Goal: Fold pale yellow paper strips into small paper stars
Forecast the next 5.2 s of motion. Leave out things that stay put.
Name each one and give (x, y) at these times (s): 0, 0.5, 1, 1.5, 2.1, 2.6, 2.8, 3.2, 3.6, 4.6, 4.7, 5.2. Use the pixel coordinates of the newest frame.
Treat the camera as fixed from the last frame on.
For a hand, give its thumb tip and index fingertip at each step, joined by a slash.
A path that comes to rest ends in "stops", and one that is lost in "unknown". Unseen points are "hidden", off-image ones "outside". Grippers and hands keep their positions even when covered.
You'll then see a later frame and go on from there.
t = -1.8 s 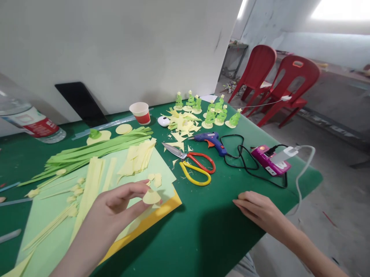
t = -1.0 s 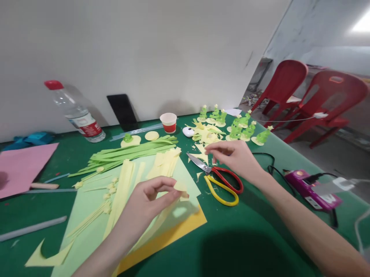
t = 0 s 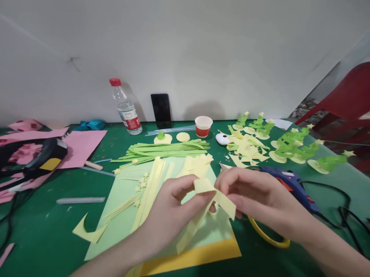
pale yellow paper strip with a folded end: (212, 192) (212, 188) (215, 196) (213, 194) (212, 192) (210, 194) (208, 192) (210, 190) (216, 190) (217, 207) (218, 210) (219, 217)
left hand: (211, 189)/(213, 210) (207, 200)/(216, 218) (218, 187)/(215, 205) (214, 200)/(220, 200) (209, 186)/(215, 190) (220, 200)/(224, 190) (218, 196)/(224, 190) (216, 191)/(217, 187) (209, 181)/(208, 179) (216, 194)/(215, 200) (215, 195)/(214, 194) (227, 222)/(216, 196)
right hand: (221, 197)/(224, 210) (203, 206)/(216, 199) (215, 206)/(231, 215) (212, 189)/(223, 203) (210, 187)/(221, 199) (209, 195)/(222, 205) (210, 194)/(219, 205) (217, 191)/(225, 206) (228, 195)/(241, 208) (209, 199)/(225, 215) (210, 201)/(225, 215) (213, 211)/(231, 227)

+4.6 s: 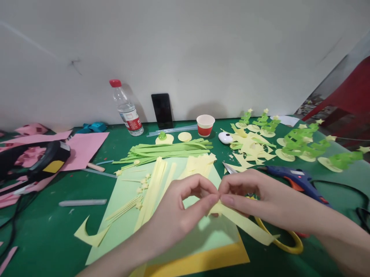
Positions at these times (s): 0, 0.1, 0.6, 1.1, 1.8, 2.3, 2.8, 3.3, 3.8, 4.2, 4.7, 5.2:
pale yellow paper strip with a folded end: (223, 209) (223, 212) (224, 220) (220, 201) (231, 231) (234, 236) (237, 232) (232, 229) (229, 214) (221, 209) (223, 202) (205, 184)
left hand: (220, 195)/(219, 202) (220, 196)/(218, 194) (234, 226)/(220, 197) (224, 204)/(223, 233) (239, 236)/(232, 274) (242, 250)/outside (228, 219)/(214, 245) (217, 207)/(208, 235) (214, 194)/(209, 221) (216, 196)/(208, 226) (218, 201)/(217, 224) (217, 186)/(213, 202)
right hand: (214, 200)/(232, 217) (215, 202)/(232, 218) (218, 213)/(239, 231) (220, 198)/(228, 227) (212, 219)/(245, 241) (230, 223)/(258, 244) (221, 222)/(258, 245) (217, 219)/(253, 237) (214, 199)/(252, 218) (219, 207)/(239, 228) (226, 199)/(247, 228) (216, 195)/(227, 217)

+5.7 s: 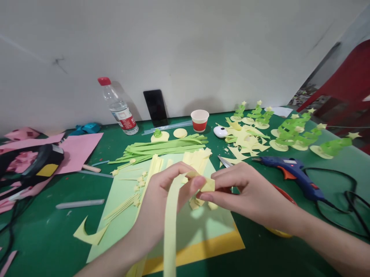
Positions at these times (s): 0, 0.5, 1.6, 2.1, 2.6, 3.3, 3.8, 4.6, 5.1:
pale yellow paper strip with a folded end: (199, 181) (208, 183) (208, 188) (212, 187) (210, 189) (211, 181) (209, 186) (213, 180) (212, 181)
left hand: (205, 175)/(200, 195) (207, 180)/(204, 198) (199, 177)/(211, 182) (210, 185)/(210, 188) (199, 175)/(194, 189) (202, 180)/(203, 191) (195, 177)/(195, 194) (203, 184)/(204, 204) (199, 182)/(202, 204)
right hand: (194, 196)/(234, 209) (199, 206)/(205, 216) (206, 201)/(227, 207) (209, 186)/(221, 206) (191, 203)/(201, 204) (205, 186)/(209, 195) (201, 195)/(202, 186) (206, 190)/(202, 192) (203, 184)/(210, 190)

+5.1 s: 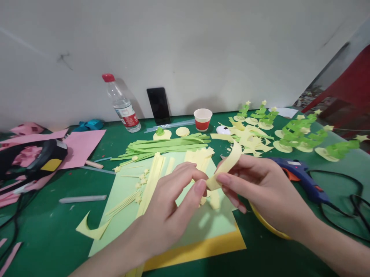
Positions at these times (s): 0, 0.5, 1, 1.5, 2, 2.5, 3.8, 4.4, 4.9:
pale yellow paper strip with a folded end: (216, 179) (215, 180) (215, 183) (216, 182) (212, 178) (212, 175) (207, 185) (201, 178) (205, 185)
left hand: (203, 180)/(206, 202) (206, 184)/(210, 210) (211, 188)/(215, 213) (216, 188)/(213, 223) (211, 183)/(211, 221) (210, 182)/(217, 209) (217, 190)/(217, 220) (202, 175)/(211, 193) (214, 186)/(219, 196)
right hand: (207, 182)/(215, 188) (207, 181)/(213, 190) (204, 193)/(215, 195) (206, 192)/(214, 202) (209, 186)/(223, 202) (209, 185)/(226, 192) (212, 188)/(215, 198) (213, 188)/(210, 181) (216, 191)/(212, 199)

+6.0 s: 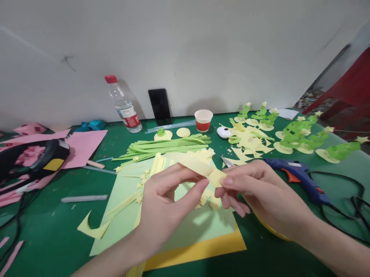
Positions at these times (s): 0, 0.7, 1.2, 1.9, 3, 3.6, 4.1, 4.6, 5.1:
pale yellow paper strip with a folded end: (216, 178) (212, 173) (218, 179) (222, 187) (210, 184) (212, 187) (211, 174) (209, 183) (209, 193)
left hand: (204, 182)/(214, 184) (205, 180)/(215, 182) (216, 186)/(217, 183) (216, 189)/(219, 193) (205, 184)/(194, 219) (207, 182)/(199, 215) (200, 173)/(204, 194) (207, 179)/(205, 198) (214, 189)/(214, 205)
right hand: (210, 187)/(219, 206) (213, 182)/(215, 196) (217, 178)/(237, 205) (215, 187)/(227, 209) (211, 184)/(209, 210) (220, 187)/(210, 210) (217, 186)/(223, 200) (217, 185)/(215, 191) (218, 199)/(216, 203)

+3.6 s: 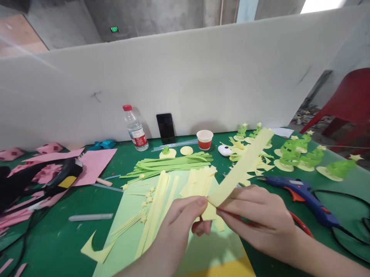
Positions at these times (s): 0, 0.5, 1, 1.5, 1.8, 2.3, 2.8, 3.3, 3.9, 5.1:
pale yellow paper strip with a folded end: (214, 202) (212, 190) (211, 198) (211, 206) (211, 205) (213, 201) (212, 197) (214, 201) (220, 200) (219, 205)
left hand: (210, 197)/(204, 228) (203, 189)/(207, 208) (209, 194)/(208, 212) (215, 203)/(216, 217) (211, 204)/(208, 215) (212, 201)/(217, 212) (209, 197)/(219, 213) (210, 201)/(214, 219) (214, 202)/(227, 206) (215, 208)/(214, 229)
right hand: (220, 201)/(213, 222) (218, 200)/(224, 214) (218, 200)/(217, 205) (218, 211)/(217, 215) (213, 213)/(217, 211) (211, 206)/(236, 240) (209, 205)/(222, 232) (209, 219)/(216, 239) (225, 207)/(241, 240) (212, 218)/(227, 219)

